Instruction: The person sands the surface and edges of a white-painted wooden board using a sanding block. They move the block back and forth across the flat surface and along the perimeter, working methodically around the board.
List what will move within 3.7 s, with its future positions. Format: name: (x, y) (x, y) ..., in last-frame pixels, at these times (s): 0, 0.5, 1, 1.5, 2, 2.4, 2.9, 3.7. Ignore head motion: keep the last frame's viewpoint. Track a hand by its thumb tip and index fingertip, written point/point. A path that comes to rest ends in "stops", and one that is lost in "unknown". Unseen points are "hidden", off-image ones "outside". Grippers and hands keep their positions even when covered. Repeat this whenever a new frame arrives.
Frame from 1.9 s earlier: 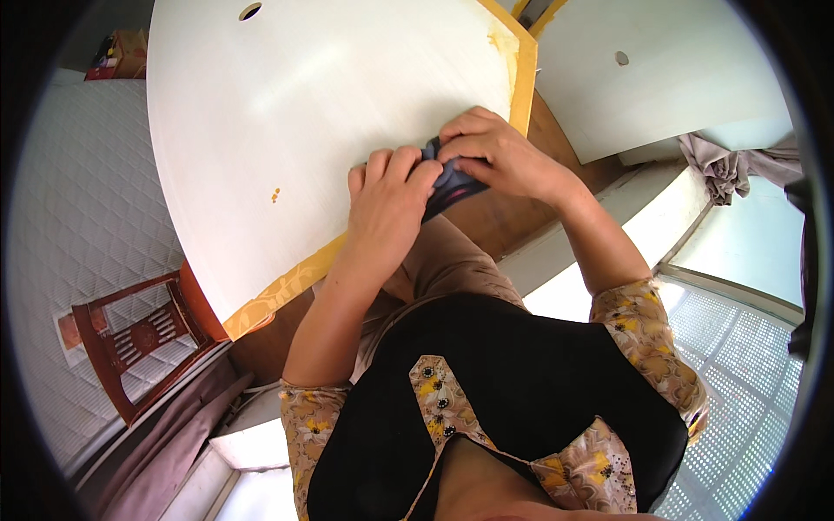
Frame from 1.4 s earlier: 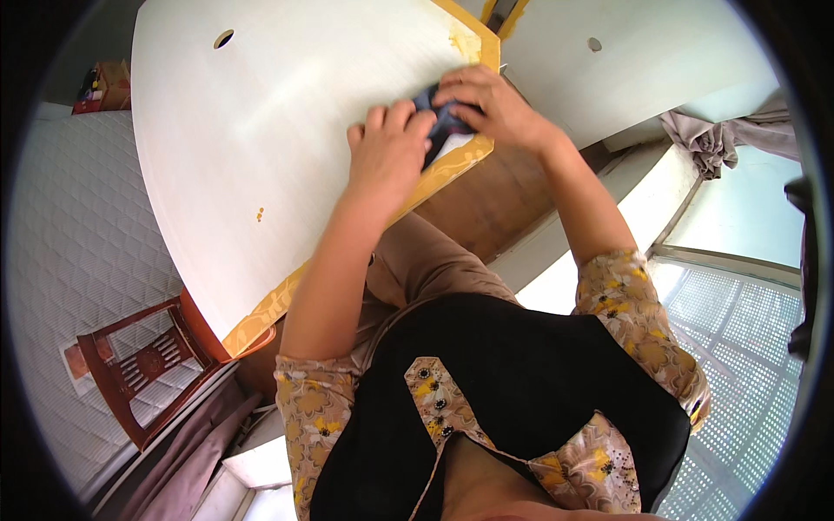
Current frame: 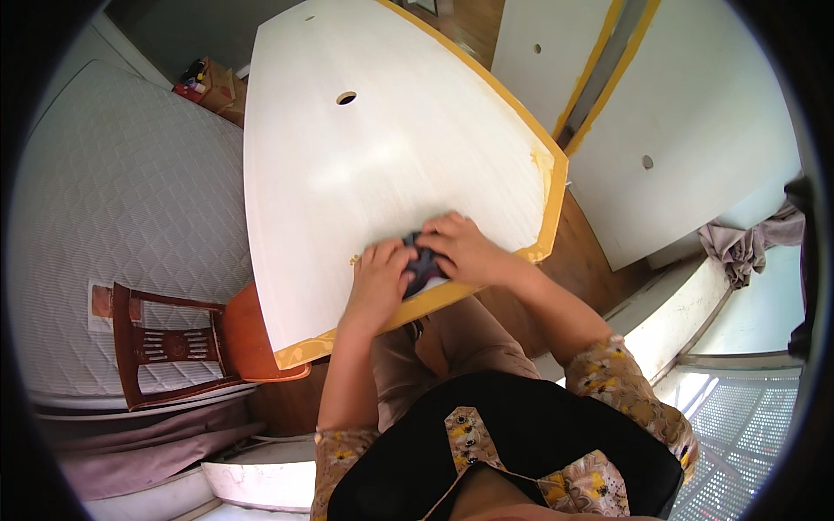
dark blue-gray folded sanding pad: (417, 259) (380, 229) (352, 259) (336, 329) (291, 294) (315, 348) (302, 254) (292, 258)
left hand: (407, 276)/(412, 254) (369, 245)/(370, 225) (341, 277)/(339, 258) (323, 343)/(321, 327) (281, 305)/(278, 288) (304, 358)/(299, 346) (288, 261)/(286, 249) (275, 264)/(276, 248)
right hand: (437, 260)/(420, 244) (396, 224)/(378, 216) (376, 251)/(350, 241) (358, 323)/(337, 319) (310, 293)/(291, 282) (337, 345)/(313, 339) (321, 249)/(303, 244) (314, 251)/(296, 256)

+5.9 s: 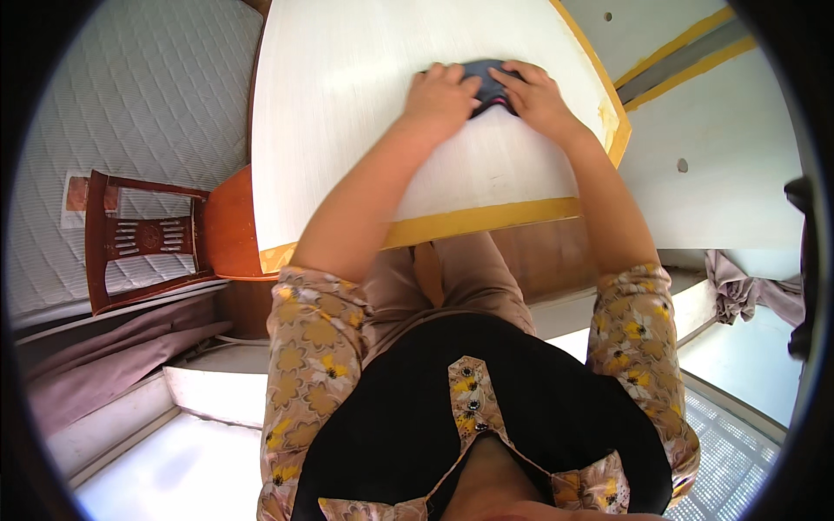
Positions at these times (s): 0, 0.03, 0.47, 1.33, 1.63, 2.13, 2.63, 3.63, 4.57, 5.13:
dark blue-gray folded sanding pad: (486, 85) (496, 87) (409, 122) (507, 139) (458, 107) (556, 97) (522, 169) (536, 159) (492, 120) (315, 137)
left hand: (454, 100)/(456, 79) (470, 104)/(471, 83) (395, 139)/(398, 114) (492, 158)/(498, 123) (454, 128)/(451, 95) (548, 112)/(548, 86) (504, 188)/(517, 153) (518, 180)/(532, 149) (481, 137)/(485, 107) (310, 160)/(308, 129)
right hand: (494, 92)/(477, 71) (507, 96)/(490, 75) (425, 144)/(408, 122) (522, 161)/(508, 129) (482, 131)/(464, 103) (570, 111)/(559, 86) (538, 192)/(532, 157) (554, 179)/(548, 145) (505, 140)/(497, 107) (333, 152)/(316, 127)

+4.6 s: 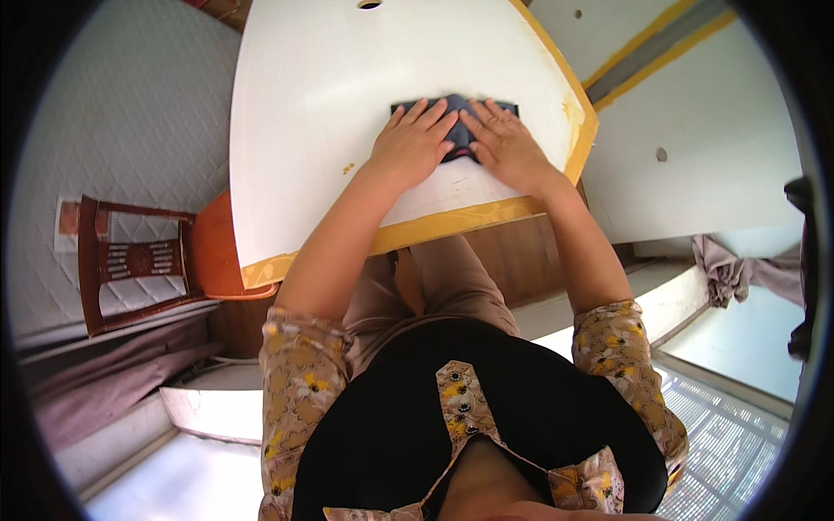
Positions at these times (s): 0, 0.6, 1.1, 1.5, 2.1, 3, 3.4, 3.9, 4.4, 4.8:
dark blue-gray folded sanding pad: (457, 126) (289, 156) (384, 92) (351, 94) (279, 193) (283, 243) (387, 184) (283, 159) (411, 100) (403, 109)
left hand: (447, 144)/(450, 114) (286, 178)/(283, 148) (374, 110)/(377, 81) (345, 107)/(345, 81) (279, 215)/(269, 183) (289, 263)/(273, 231) (382, 201)/(375, 163) (286, 171)/(276, 144) (405, 115)/(401, 86) (395, 125)/(391, 96)
right hand: (471, 145)/(462, 113) (306, 170)/(290, 146) (397, 106)/(389, 80) unknown

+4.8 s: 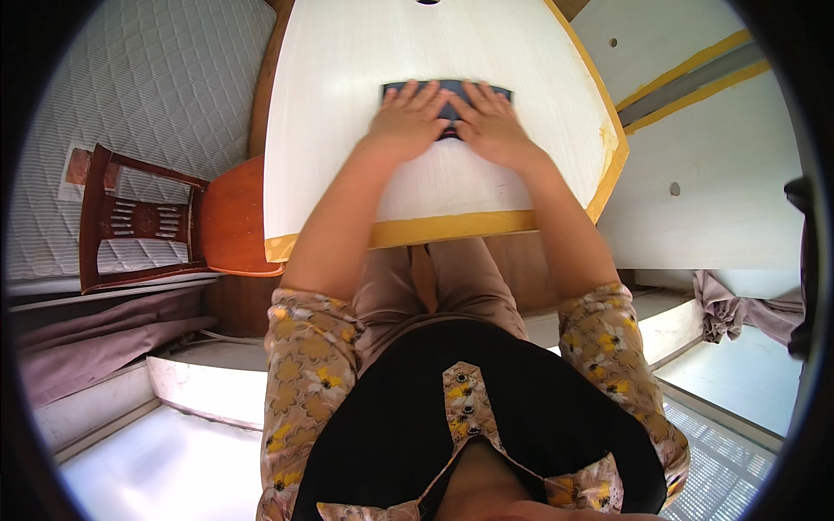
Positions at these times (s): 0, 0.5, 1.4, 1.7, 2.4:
dark blue-gray folded sanding pad: (450, 107) (335, 97) (459, 164) (476, 105) (540, 137)
left hand: (439, 121)/(438, 92) (333, 114)/(327, 88) (455, 190)/(453, 147) (470, 126)/(465, 95) unknown
right hand: (458, 123)/(449, 94) (350, 116)/(340, 91) (476, 192)/(467, 152) (492, 126)/(479, 98) (552, 155)/(551, 125)

